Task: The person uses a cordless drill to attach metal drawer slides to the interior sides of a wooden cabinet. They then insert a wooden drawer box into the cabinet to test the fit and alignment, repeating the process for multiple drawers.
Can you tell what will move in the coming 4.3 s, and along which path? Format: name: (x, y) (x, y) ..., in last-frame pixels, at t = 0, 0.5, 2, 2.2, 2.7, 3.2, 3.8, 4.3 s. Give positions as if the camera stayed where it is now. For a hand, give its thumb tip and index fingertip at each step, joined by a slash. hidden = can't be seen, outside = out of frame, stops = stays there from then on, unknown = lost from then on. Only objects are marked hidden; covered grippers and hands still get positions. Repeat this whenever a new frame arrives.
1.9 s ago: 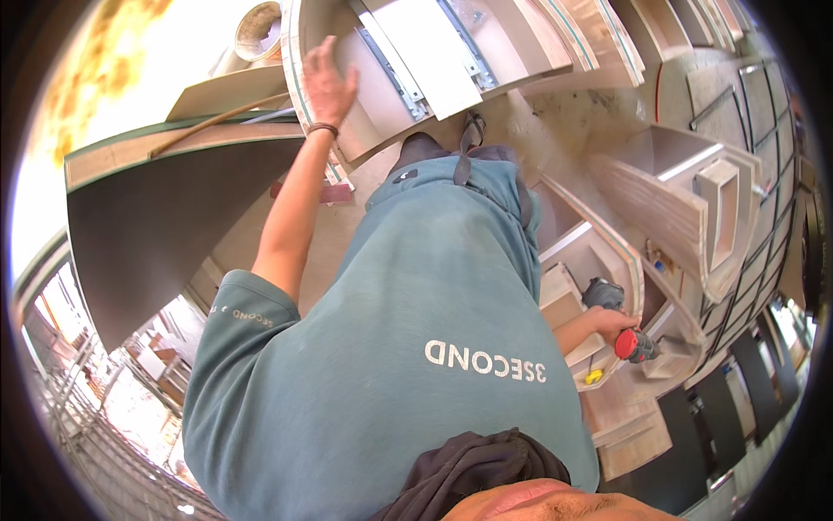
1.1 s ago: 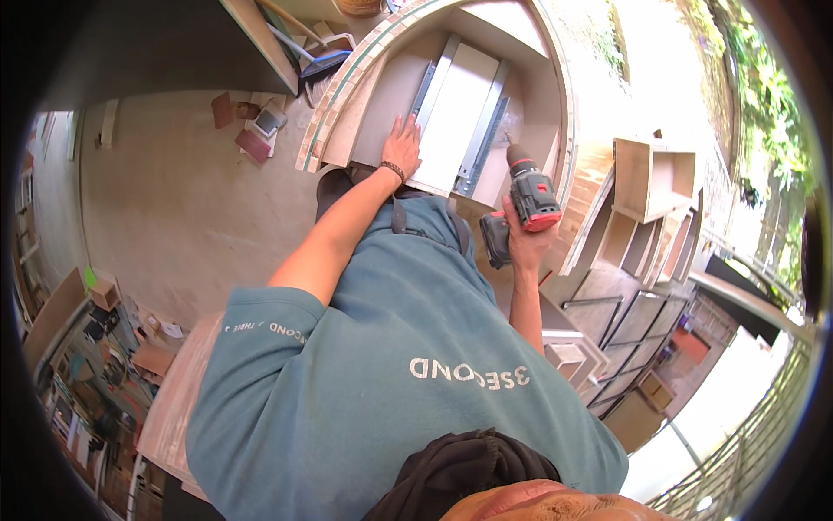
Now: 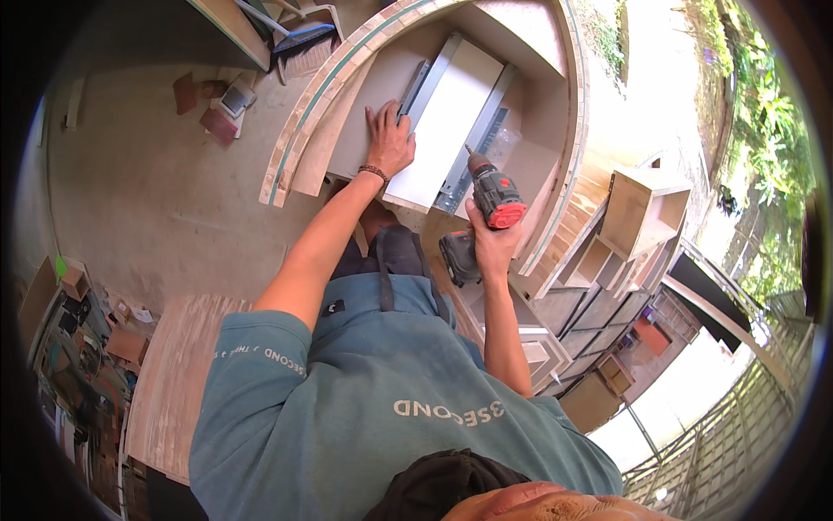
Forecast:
red and gray cordless drill: (487, 214) (475, 228) (483, 88) (473, 119) (493, 128) (486, 120) (523, 131) (491, 106)
metal drawer slide: (416, 104) (418, 104) (409, 115) (410, 116) (408, 120) (400, 137) (400, 135) (411, 108)
left hand: (413, 136)/(405, 123) (418, 127)/(407, 117) (415, 130)/(406, 107) (417, 130)/(409, 104) (417, 133)/(402, 101) (401, 159)/(385, 124) (442, 120)/(433, 87) (422, 120)/(398, 91)
right hand: (468, 206)/(483, 201) (462, 220)/(476, 217) (468, 83)/(475, 83) (455, 119)/(463, 111) (473, 124)/(483, 114) (464, 113)/(472, 104) (502, 121)/(513, 113) (471, 103)/(482, 94)

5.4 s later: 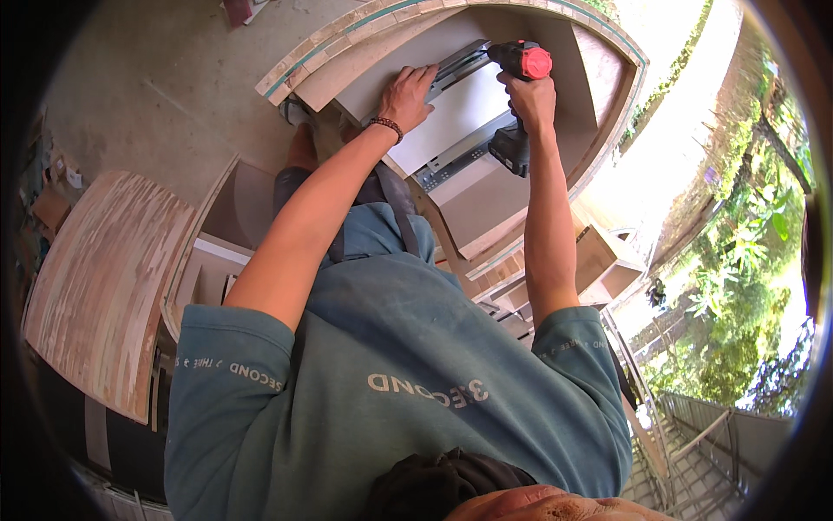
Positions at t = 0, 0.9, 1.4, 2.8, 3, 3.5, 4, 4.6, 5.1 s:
red and gray cordless drill: (519, 89) (530, 88) (533, 98) (522, 142) (512, 149) (511, 153) (531, 130) (533, 99) (533, 92)
metal drawer slide: (436, 81) (455, 67) (456, 70) (402, 104) stops
left hand: (431, 104)/(437, 67) (450, 86)/(455, 52) (439, 88)/(453, 56) (473, 76)/(485, 87) (466, 94)/(474, 96) (463, 94)/(470, 98) (484, 76)/(494, 74) (492, 59)/(501, 56) (494, 62)/(499, 57)
right hand: (505, 77)/(515, 84) (511, 82)/(524, 79) (513, 87)/(524, 85) (501, 137)/(529, 121) (495, 149)/(533, 134) (495, 151)/(528, 141) (510, 127)/(528, 113) (515, 99)/(526, 87) (516, 93)/(527, 81)

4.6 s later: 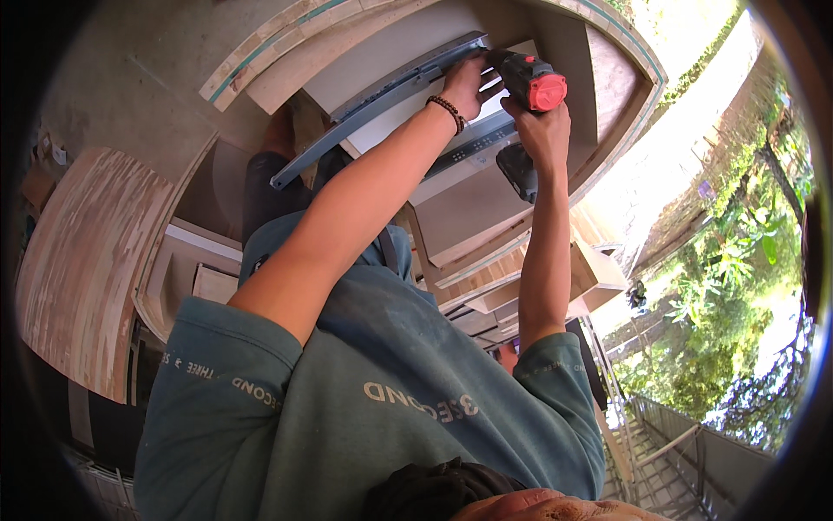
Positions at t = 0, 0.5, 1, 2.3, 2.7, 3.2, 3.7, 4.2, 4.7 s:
red and gray cordless drill: (528, 104) (530, 95) (540, 83) (536, 89) (534, 91) (523, 70) (545, 105) (530, 273) (512, 311)
long white board: (423, 109) (423, 109) (423, 109) (423, 109) (423, 109) (423, 109) (423, 109) (423, 109) (443, 91)
metal drawer slide: (380, 96) (380, 96) (380, 96) (380, 96) (380, 96) (383, 91) (401, 76) (431, 70) (429, 75)
left hand: (488, 53)/(499, 50) (490, 56)/(497, 51) (519, 33)/(538, 53) (522, 40)/(534, 65) (523, 45)/(530, 67) (310, 150)/(294, 140) (329, 126)/(320, 124) (378, 107)/(373, 103) (367, 117)/(362, 117)
right hand: (508, 103)/(522, 89) (509, 95)/(525, 82) (520, 88)/(528, 70) (516, 79)/(530, 71) (510, 83)/(526, 73) (509, 83)/(521, 70) (518, 104)/(539, 105) (524, 256)/(536, 253) (504, 302)/(521, 295)

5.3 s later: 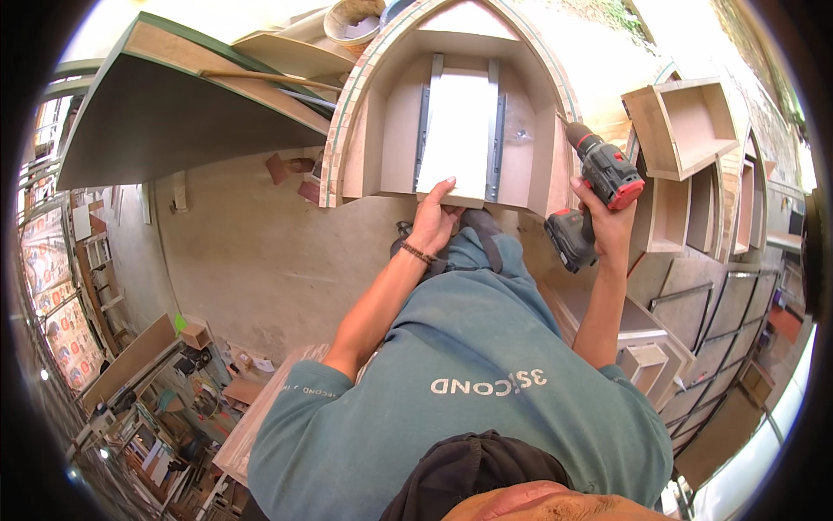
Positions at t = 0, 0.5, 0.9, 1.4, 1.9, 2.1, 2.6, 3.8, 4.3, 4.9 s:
red and gray cordless drill: (596, 189) (586, 141) (557, 138) (515, 252) (467, 411) (432, 449) (465, 445) (484, 409) (486, 416) (488, 408)
long white board: (457, 135) (340, 181) (224, 264) (339, 186) hidden hidden hidden hidden hidden hidden
left hand: (449, 180)/(451, 179) (301, 289)/(298, 268) (225, 306)/(227, 304) (352, 175)/(343, 185) (372, 150)/(369, 146) (380, 145)/(379, 141) (340, 177)/(345, 177) (628, 136)/(627, 122) (661, 90)/(648, 75) (646, 98)/(636, 91)
right hand: (575, 181)/(590, 177) (563, 133)/(579, 121) (526, 126)/(542, 110) (479, 226)/(499, 218) (464, 383)/(481, 392) (446, 435)/(452, 443) (474, 477)/(470, 473) (494, 432)/(480, 452) (506, 427)/(502, 446) (585, 329)/(599, 333)

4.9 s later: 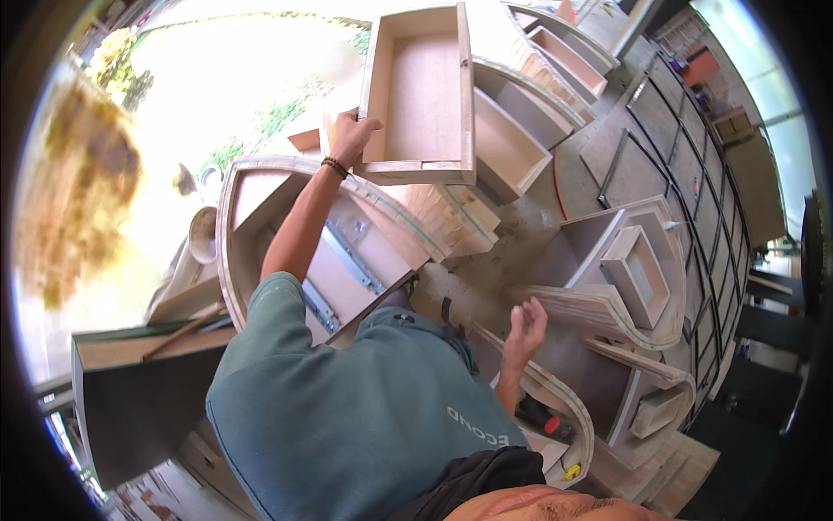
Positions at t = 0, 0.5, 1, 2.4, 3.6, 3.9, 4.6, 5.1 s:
metal drawer slide: (318, 306) (318, 306) (318, 306) (318, 306) (318, 306) (318, 306) (321, 274) (321, 276)
wooden drawer box: (419, 94) (321, 288) (347, 298) (321, 258) (332, 269) (351, 291) (370, 291) (371, 294)
left hand: (380, 122)/(374, 123) (319, 347)/(296, 330) (346, 346)/(331, 335) (283, 292)/(267, 280) (262, 301)/(250, 291) (261, 301)/(247, 290) (285, 225)/(282, 227) (296, 231)/(288, 237)
right hand: (516, 309)/(534, 299) (382, 359)/(383, 344) (392, 346)/(390, 344) (370, 300)/(373, 294) (343, 352)/(354, 340) (364, 373)/(372, 357) (389, 351)/(397, 341) (390, 355)/(400, 345)

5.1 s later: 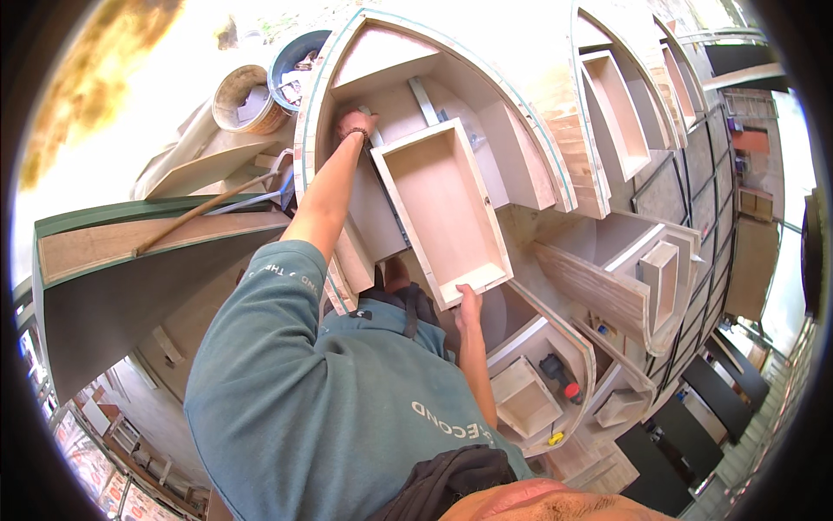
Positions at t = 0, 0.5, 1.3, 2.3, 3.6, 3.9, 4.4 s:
metal drawer slide: (384, 176) (379, 180) hidden (373, 130) stops
metal drawer slide: (424, 103) (424, 103) (435, 114) (430, 118) (442, 127) stops
left hand: (376, 117)/(360, 121) (375, 123)/(362, 131) (430, 92)/(417, 96) (427, 103)/(417, 114) (424, 126)/(427, 118) (424, 124)/(426, 127) (395, 124)/(391, 127)
right hand: (457, 286)/(463, 276) (459, 284)/(461, 278) (457, 288)/(460, 282) (453, 286)/(456, 282) (459, 297)/(461, 293) (460, 289)/(462, 285) (482, 297)/(487, 298)

